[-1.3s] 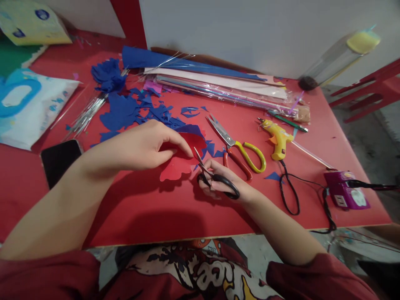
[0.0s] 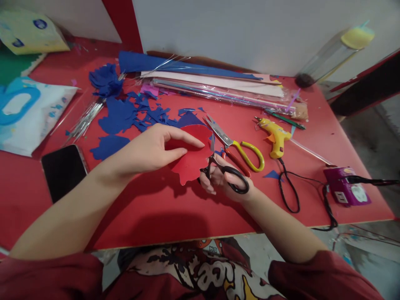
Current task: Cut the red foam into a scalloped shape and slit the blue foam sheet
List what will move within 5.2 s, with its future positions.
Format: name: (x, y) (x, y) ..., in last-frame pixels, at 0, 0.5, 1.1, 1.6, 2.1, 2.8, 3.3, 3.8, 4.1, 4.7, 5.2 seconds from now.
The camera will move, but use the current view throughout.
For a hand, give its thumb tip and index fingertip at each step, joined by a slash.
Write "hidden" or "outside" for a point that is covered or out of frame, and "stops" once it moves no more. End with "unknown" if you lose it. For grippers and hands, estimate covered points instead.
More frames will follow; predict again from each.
black-handled scissors: (219, 167) (226, 163) (230, 163) (232, 165) (232, 165) stops
red scalloped foam piece: (190, 154) (198, 154) (204, 154) (207, 156) (207, 156) (204, 154) (203, 155) (202, 154) (204, 154) stops
left hand: (187, 150)/(201, 147) (196, 153)/(207, 145) (201, 153)/(212, 143) (204, 156)/(213, 144) (206, 156)/(213, 145) (203, 154)/(211, 142) (199, 153)/(211, 142) (200, 154)/(211, 142) (200, 155)/(210, 143) stops
right hand: (225, 175)/(212, 169) (232, 168)/(218, 167) (232, 167)/(221, 166) (231, 168)/(220, 167) (231, 166)/(218, 165) (230, 165)/(219, 165) (233, 165)/(220, 166) (231, 164)/(220, 166) (230, 165)/(219, 165) (229, 165)/(217, 165) (229, 163)/(216, 164)

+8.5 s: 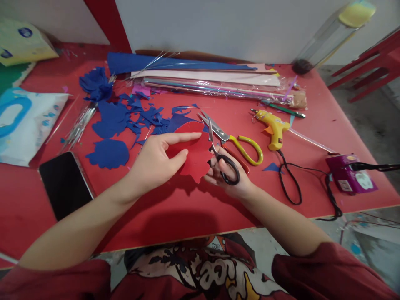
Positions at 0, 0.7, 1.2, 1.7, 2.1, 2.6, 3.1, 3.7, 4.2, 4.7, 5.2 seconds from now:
black-handled scissors: (217, 157) (212, 158) (211, 159) (208, 165) stops
red scalloped foam piece: (191, 151) (188, 150) (181, 148) (175, 156) (174, 156) (175, 157) (175, 158) (175, 156) (172, 157) stops
left hand: (188, 151)/(201, 134) (182, 149)/(196, 131) (176, 145)/(192, 136) (171, 151)/(188, 148) (171, 151)/(188, 148) (171, 152)/(188, 149) (171, 152)/(190, 150) (171, 152)/(189, 148) (169, 153)/(185, 148) (170, 157)/(188, 151) (170, 157)/(186, 148)
right hand: (219, 161)/(214, 160) (215, 162)/(212, 160) (218, 164)/(210, 162) (215, 171)/(208, 168) (214, 172)/(209, 170) (218, 171)/(207, 169) (216, 171)/(206, 168) (215, 171)/(208, 168) (212, 174)/(209, 168) stops

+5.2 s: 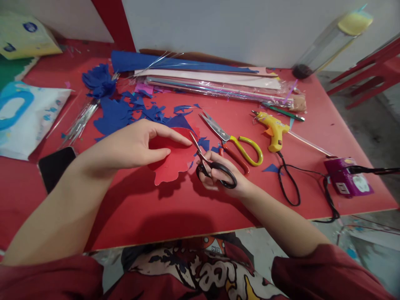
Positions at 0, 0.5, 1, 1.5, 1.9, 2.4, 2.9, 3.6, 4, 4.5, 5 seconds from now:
black-handled scissors: (209, 164) (208, 163) (224, 147) (234, 146) (229, 149) (219, 153) (210, 152) (210, 162) (208, 161) (213, 160) (213, 160)
red scalloped foam piece: (173, 156) (174, 154) (194, 153) (205, 163) (200, 170) (195, 175) (181, 157) (177, 166) (180, 165) (186, 169) (185, 170)
blue foam sheet piece: hidden hidden hidden hidden (189, 150) (188, 154) (178, 152) (177, 168) (180, 165) (183, 162) (187, 171)
left hand: (172, 153)/(188, 146) (174, 151)/(190, 142) (190, 149)/(201, 136) (203, 163)/(212, 148) (199, 160)/(193, 145) (194, 161)/(194, 160) (179, 145)/(177, 146) (179, 153)/(179, 153) (181, 153)/(181, 154) (183, 154)/(184, 156) (184, 154)/(181, 152)
right hand: (212, 171)/(209, 166) (212, 170)/(208, 165) (216, 149)/(220, 146) (215, 150)/(227, 143) (208, 156)/(219, 148) (201, 161)/(210, 149) (209, 157)/(208, 150) (214, 166)/(207, 164) (216, 165)/(205, 164) (220, 163)/(205, 162) (221, 160)/(205, 164)

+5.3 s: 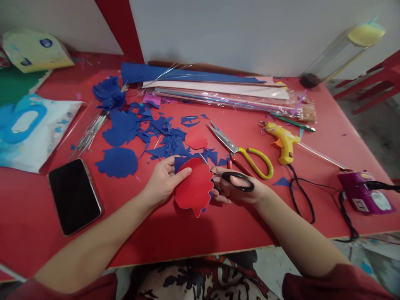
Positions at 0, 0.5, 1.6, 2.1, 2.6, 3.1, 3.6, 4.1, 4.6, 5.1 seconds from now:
black-handled scissors: (225, 177) (223, 177) (219, 178) (220, 180) stops
blue foam sheet piece: (194, 183) (194, 181) (197, 182) (201, 186) (199, 184) (199, 185) (199, 185) (203, 190) (205, 195) (202, 195)
left hand: (194, 169)/(189, 166) (194, 168)/(191, 164) (197, 168)/(190, 164) (199, 170)/(195, 165) (200, 170)/(195, 164) (200, 171)/(200, 165) (200, 170)/(199, 164) (200, 171)/(195, 164) stops
right hand: (233, 178)/(216, 181) (232, 180)/(215, 182) (224, 182)/(212, 180) (221, 183)/(206, 181) (215, 184)/(204, 181) (213, 184)/(204, 182) (211, 185)/(206, 182) (216, 183)/(209, 182) (219, 185)/(209, 184) (219, 186)/(212, 184)

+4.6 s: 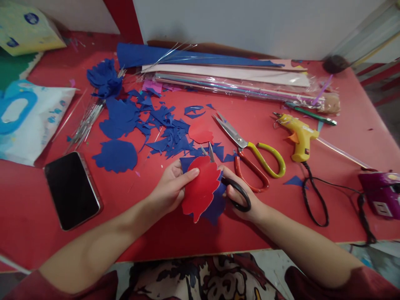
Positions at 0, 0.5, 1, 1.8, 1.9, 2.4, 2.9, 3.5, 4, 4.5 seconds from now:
black-handled scissors: (226, 182) (225, 182) (228, 171) (233, 172) (239, 171) (243, 166) (240, 160) (234, 169) (235, 174) (232, 176)
red scalloped foam piece: (201, 187) (198, 187) (198, 187) (205, 196) (206, 191) (208, 182) (199, 172) (196, 135) (195, 144) (197, 148)
blue foam sheet piece: (209, 196) (207, 197) (206, 198) (207, 171) (211, 166) (216, 160) (211, 152) (216, 111) (222, 121) (223, 127)
left hand: (204, 170)/(199, 162) (202, 168)/(196, 162) (203, 171)/(198, 164) (211, 184)/(202, 174) (213, 181)/(204, 173) (214, 179)/(211, 179) (203, 169)/(198, 170) (198, 134)/(192, 139) (197, 139)/(196, 144) (199, 143)/(199, 144)
right hand: (227, 187)/(214, 184) (227, 189)/(217, 184) (231, 177)/(221, 174) (217, 183)/(231, 167) (220, 179)/(236, 165) (224, 174)/(242, 162) (221, 170)/(236, 156) (234, 182)/(223, 156) (239, 192)/(221, 165) (234, 189)/(221, 171)

